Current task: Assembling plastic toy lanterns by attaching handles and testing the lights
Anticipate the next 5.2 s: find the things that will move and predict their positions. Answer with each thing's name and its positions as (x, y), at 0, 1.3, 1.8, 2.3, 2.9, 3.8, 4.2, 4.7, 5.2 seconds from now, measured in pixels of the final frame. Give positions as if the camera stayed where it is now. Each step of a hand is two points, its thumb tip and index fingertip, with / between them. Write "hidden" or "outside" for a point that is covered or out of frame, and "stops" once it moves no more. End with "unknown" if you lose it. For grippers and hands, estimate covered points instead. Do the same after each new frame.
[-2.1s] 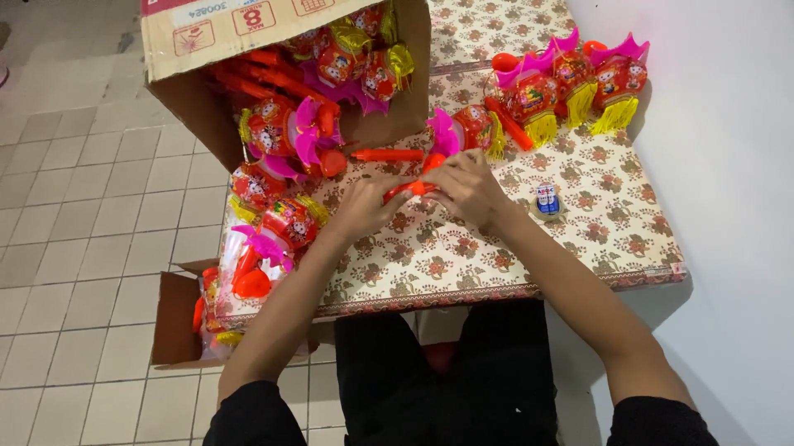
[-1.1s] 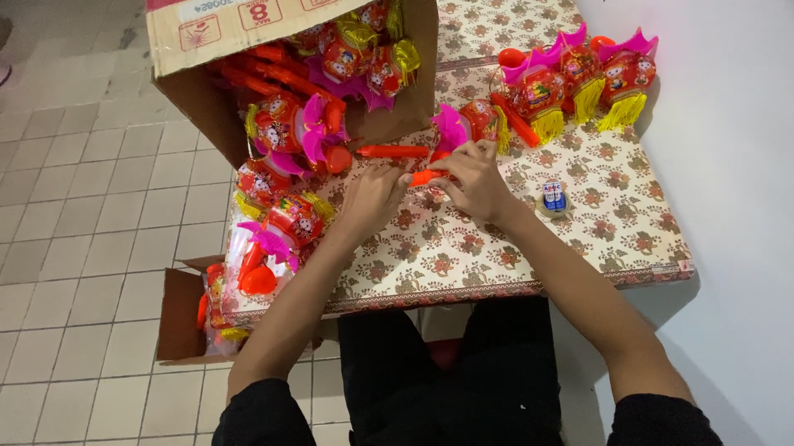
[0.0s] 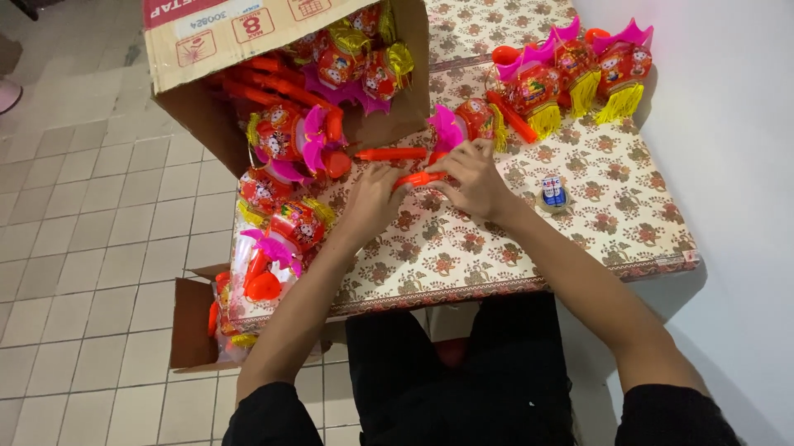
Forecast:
red toy lantern with pink roof, yellow tassel and stick handle: (469, 125) (459, 146) (448, 154) (423, 159) (402, 151) (404, 153) (387, 144) (387, 144) (403, 155)
left hand: (409, 188)/(409, 178) (402, 179)/(404, 160) (396, 197)/(396, 165) (428, 200)/(381, 155) (388, 165)/(371, 141) (401, 173)/(375, 147) (379, 160)/(356, 139) (383, 163)/(361, 148) (392, 176)/(377, 163)
right hand: (424, 186)/(428, 171) (475, 142)/(461, 142) (449, 185)/(456, 131) (423, 195)/(432, 142) (421, 201)/(437, 178) (416, 197)/(425, 213) (408, 211)/(416, 221) (410, 207)/(433, 228) (428, 191)/(437, 200)

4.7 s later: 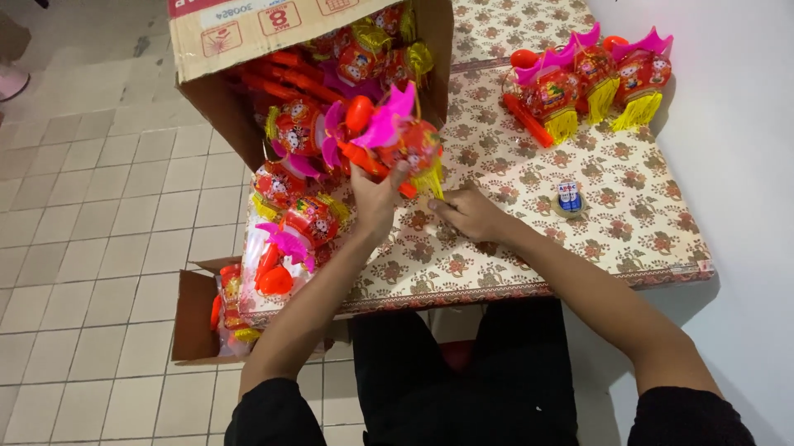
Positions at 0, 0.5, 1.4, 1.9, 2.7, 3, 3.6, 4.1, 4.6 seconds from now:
red toy lantern with pink roof, yellow tassel and stick handle: (408, 141) (424, 153) (403, 142) (417, 149) (415, 147) (424, 154) (434, 159) (425, 153) (414, 145)
left hand: (404, 160)/(381, 144) (413, 173)/(396, 160) (386, 153)/(379, 138) (412, 173)/(387, 147) (410, 177)/(382, 146) (412, 180)/(384, 147) (431, 176)/(400, 159) (415, 171)/(387, 160) (406, 162)/(378, 154)
right hand: (428, 206)/(449, 228) (446, 191)/(454, 200) (428, 209)/(439, 222) (434, 195)/(453, 226) (430, 206)/(442, 232) (457, 179)/(448, 172) (484, 148)/(473, 159) (473, 154)/(461, 151) (469, 155)/(458, 156)

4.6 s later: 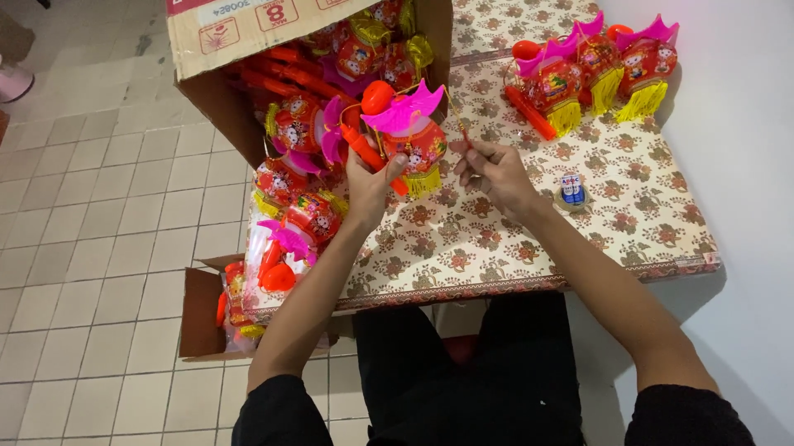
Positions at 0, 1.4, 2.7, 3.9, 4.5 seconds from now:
red toy lantern with pink roof, yellow tassel and stick handle: (412, 139) (417, 144) (437, 141) (409, 130) (438, 142)
thin yellow rubber band: (465, 138) (447, 170) hidden (446, 175) hidden
left hand: (403, 156)/(376, 149) (428, 165)/(388, 150) (420, 168)/(396, 154) (413, 157)/(371, 152) (439, 190)/(403, 160)
right hand: (468, 149)/(457, 149) (446, 176)/(446, 174) (453, 165)/(467, 130) (448, 173)/(449, 187) (448, 167)/(457, 131)

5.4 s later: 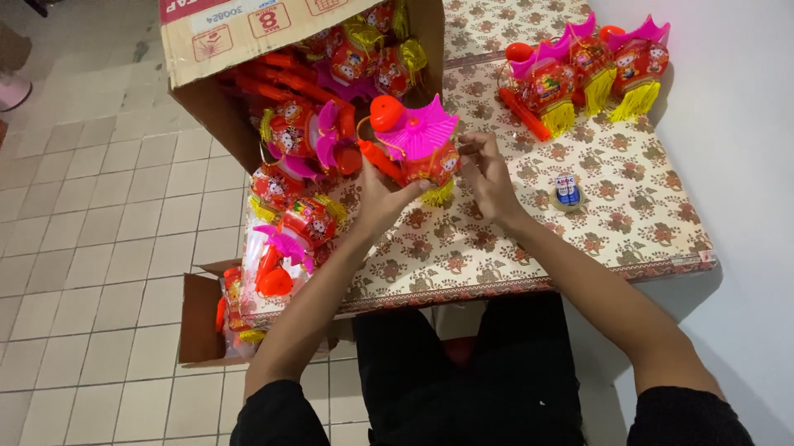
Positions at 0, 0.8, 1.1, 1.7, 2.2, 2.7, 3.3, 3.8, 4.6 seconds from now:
red toy lantern with pink roof, yellow tassel and stick handle: (424, 149) (418, 147) (391, 133) (418, 147) (425, 156) (430, 154) (405, 142) stops
thin yellow rubber band: hidden (448, 164) (449, 167) hidden hidden (448, 180) (428, 168) hidden hidden
left hand: (422, 189)/(388, 155) (439, 187)/(392, 154) (412, 164)/(362, 154) (434, 179)/(387, 156) (436, 185)/(395, 158) (437, 184)/(398, 161) (425, 173)/(375, 149) (405, 173)/(374, 155) (413, 179)/(378, 151)
right hand: (460, 158)/(459, 143) (441, 174)/(445, 169) (447, 170)/(442, 174) (446, 176)/(456, 153) (450, 215)/(434, 208) (428, 201)/(433, 190) (435, 185)/(435, 191) (457, 163)/(452, 149) (432, 197)/(428, 217)

